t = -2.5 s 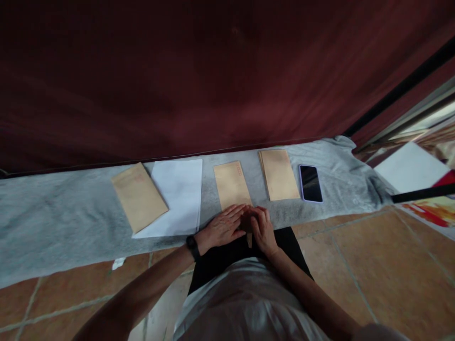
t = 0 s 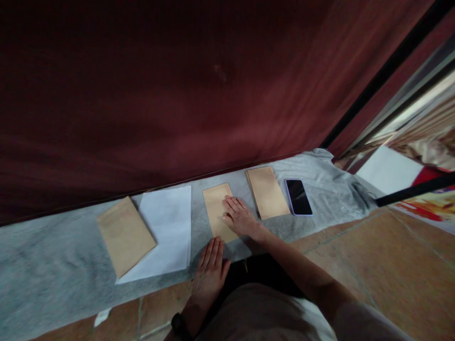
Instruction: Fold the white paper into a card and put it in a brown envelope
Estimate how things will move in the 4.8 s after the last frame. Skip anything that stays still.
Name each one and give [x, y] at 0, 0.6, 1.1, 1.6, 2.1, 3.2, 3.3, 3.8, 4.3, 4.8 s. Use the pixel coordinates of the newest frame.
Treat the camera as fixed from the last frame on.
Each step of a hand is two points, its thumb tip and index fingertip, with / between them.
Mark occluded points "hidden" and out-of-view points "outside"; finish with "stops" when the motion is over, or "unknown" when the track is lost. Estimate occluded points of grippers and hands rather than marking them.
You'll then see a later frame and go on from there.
left hand: [228, 261]/[224, 242] [226, 251]/[226, 235] [235, 215]/[236, 202] [237, 249]/[241, 230] [238, 266]/[234, 240] [249, 257]/[241, 232] [245, 258]/[237, 233] [239, 261]/[230, 235] [237, 251]/[231, 230] [241, 217]/[233, 202]
right hand: [223, 218]/[223, 203] [240, 251]/[233, 234] [242, 251]/[235, 238] [247, 251]/[240, 237] [238, 258]/[231, 240] [250, 253]/[242, 237] [249, 253]/[242, 237] [236, 254]/[228, 236] [243, 253]/[237, 233] [243, 251]/[237, 233]

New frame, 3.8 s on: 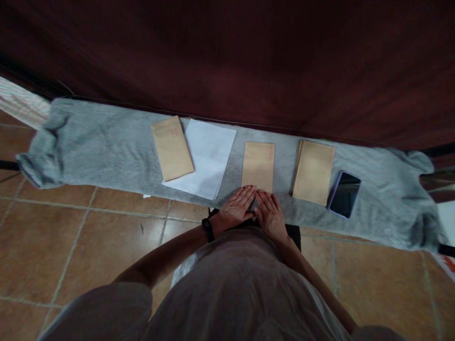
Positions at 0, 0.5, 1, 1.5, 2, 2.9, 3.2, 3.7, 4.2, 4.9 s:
brown envelope: [258, 169] [258, 169] [258, 169] [258, 169] [258, 169] [258, 168] [250, 155] [256, 168] [258, 171] [258, 172]
left hand: [255, 216]/[256, 193] [257, 208]/[258, 189] [272, 183]/[271, 166] [273, 182]/[271, 164] [266, 201]/[269, 184] [255, 200]/[259, 186] [252, 184]/[253, 183] [259, 195]/[259, 194] [254, 208]/[258, 204] [252, 214]/[256, 197]
right hand: [256, 210]/[255, 193] [261, 212]/[263, 195] [261, 210]/[263, 194] [261, 210]/[263, 195] [261, 211]/[262, 196] [273, 187]/[269, 182] [274, 185]/[269, 177] [266, 192]/[264, 189] [266, 196]/[269, 192] [257, 214]/[258, 198]

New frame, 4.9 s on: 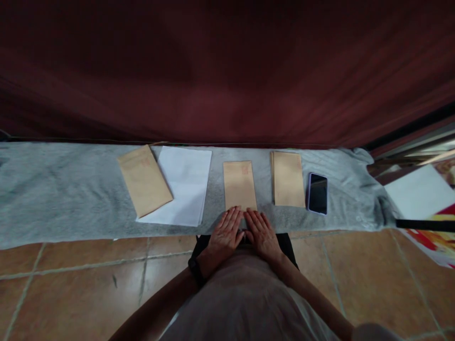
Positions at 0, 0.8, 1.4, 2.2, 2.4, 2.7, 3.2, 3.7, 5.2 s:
left hand: [242, 232]/[242, 213] [250, 187]/[248, 173] [247, 200]/[244, 183] [245, 237]/[243, 215] [239, 238]/[237, 215] [239, 239]/[235, 215] [240, 240]/[236, 216] [238, 237]/[237, 215] [238, 237]/[236, 219]
right hand: [247, 231]/[245, 214] [247, 230]/[245, 214] [248, 230]/[245, 214] [247, 231]/[245, 214] [249, 230]/[248, 214] [248, 232]/[247, 214] [247, 234]/[245, 215] [246, 209]/[243, 193] [231, 221]/[226, 204]

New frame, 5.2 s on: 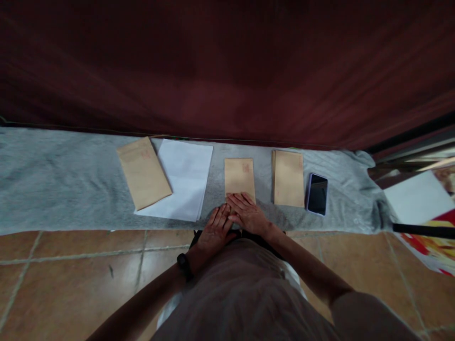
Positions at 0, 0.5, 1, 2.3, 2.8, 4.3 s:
brown envelope: [240, 185] [240, 185] [240, 185] [240, 185] [240, 185] [250, 175]
left hand: [236, 234]/[235, 216] [236, 233]/[234, 212] [246, 235]/[244, 213] [256, 218]/[252, 196] [246, 234]/[245, 209] [239, 206]/[239, 197]
right hand: [229, 218]/[226, 200] [239, 232]/[238, 213] [246, 231]/[245, 213] [247, 230]/[244, 215] [248, 230]/[246, 213] [259, 207]/[254, 201]

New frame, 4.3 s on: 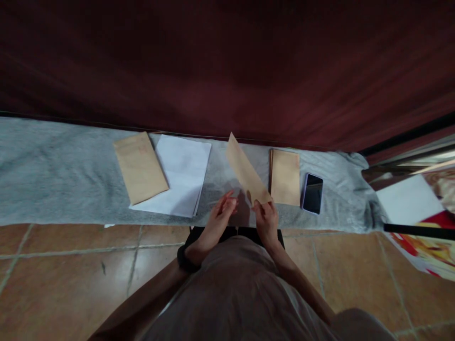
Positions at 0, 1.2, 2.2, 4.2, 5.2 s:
brown envelope: [247, 173] [283, 176] stops
white paper sheet: [177, 175] [177, 175] [178, 175] [234, 186] [236, 188]
left hand: [236, 202]/[236, 194] [229, 217]/[232, 212] [199, 209]/[184, 195] [232, 211]/[231, 197] [231, 185]/[229, 172]
right hand: [255, 204]/[251, 198] [282, 198]/[282, 204] [286, 202]/[280, 208] unknown

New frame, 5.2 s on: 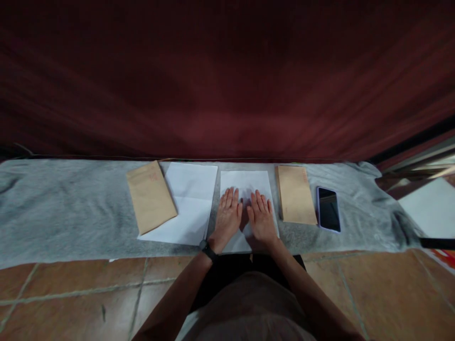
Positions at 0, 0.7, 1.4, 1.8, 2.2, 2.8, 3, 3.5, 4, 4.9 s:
left hand: [240, 205]/[237, 191] [226, 191]/[219, 180] [241, 186]/[233, 174] [237, 184]/[232, 173] [239, 184]/[233, 173] [235, 184]/[229, 173] [244, 201]/[243, 187] [242, 224]/[234, 206] [239, 233]/[237, 214] [229, 251]/[231, 231]
right hand: [249, 209]/[251, 194] [243, 194]/[244, 183] [253, 187]/[256, 176] [250, 184]/[252, 173] [246, 183]/[249, 173] [253, 191]/[257, 180] [247, 214]/[246, 198] [254, 219]/[256, 203] [255, 238]/[255, 219] [269, 250]/[268, 229]

